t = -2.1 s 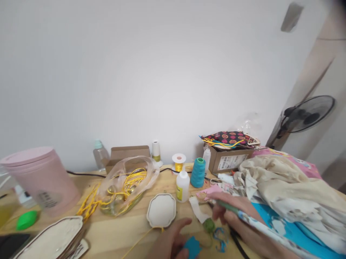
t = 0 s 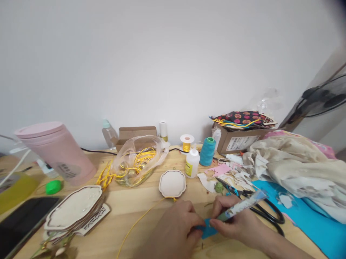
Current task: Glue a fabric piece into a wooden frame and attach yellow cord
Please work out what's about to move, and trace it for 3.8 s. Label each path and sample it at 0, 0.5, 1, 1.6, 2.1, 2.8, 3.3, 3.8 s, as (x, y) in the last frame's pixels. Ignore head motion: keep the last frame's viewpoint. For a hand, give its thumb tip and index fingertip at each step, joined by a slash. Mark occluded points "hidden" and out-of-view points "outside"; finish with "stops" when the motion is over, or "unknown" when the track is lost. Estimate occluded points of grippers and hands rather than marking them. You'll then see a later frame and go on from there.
patterned blue-white pen: (238, 208) (237, 198) (237, 206) (236, 205) (235, 205) stops
left hand: (200, 232)/(207, 238) (199, 231)/(205, 228) (198, 232)/(205, 228) (198, 231)/(206, 226) (200, 231)/(209, 228) (199, 232)/(209, 230) (200, 232)/(209, 229) (200, 231)/(207, 227)
right hand: (210, 220)/(221, 225) (211, 208)/(219, 210) (210, 216)/(219, 220) (210, 216)/(219, 220) (210, 216)/(219, 220) (211, 216)/(219, 221) (210, 215)/(219, 219) (210, 213)/(220, 217)

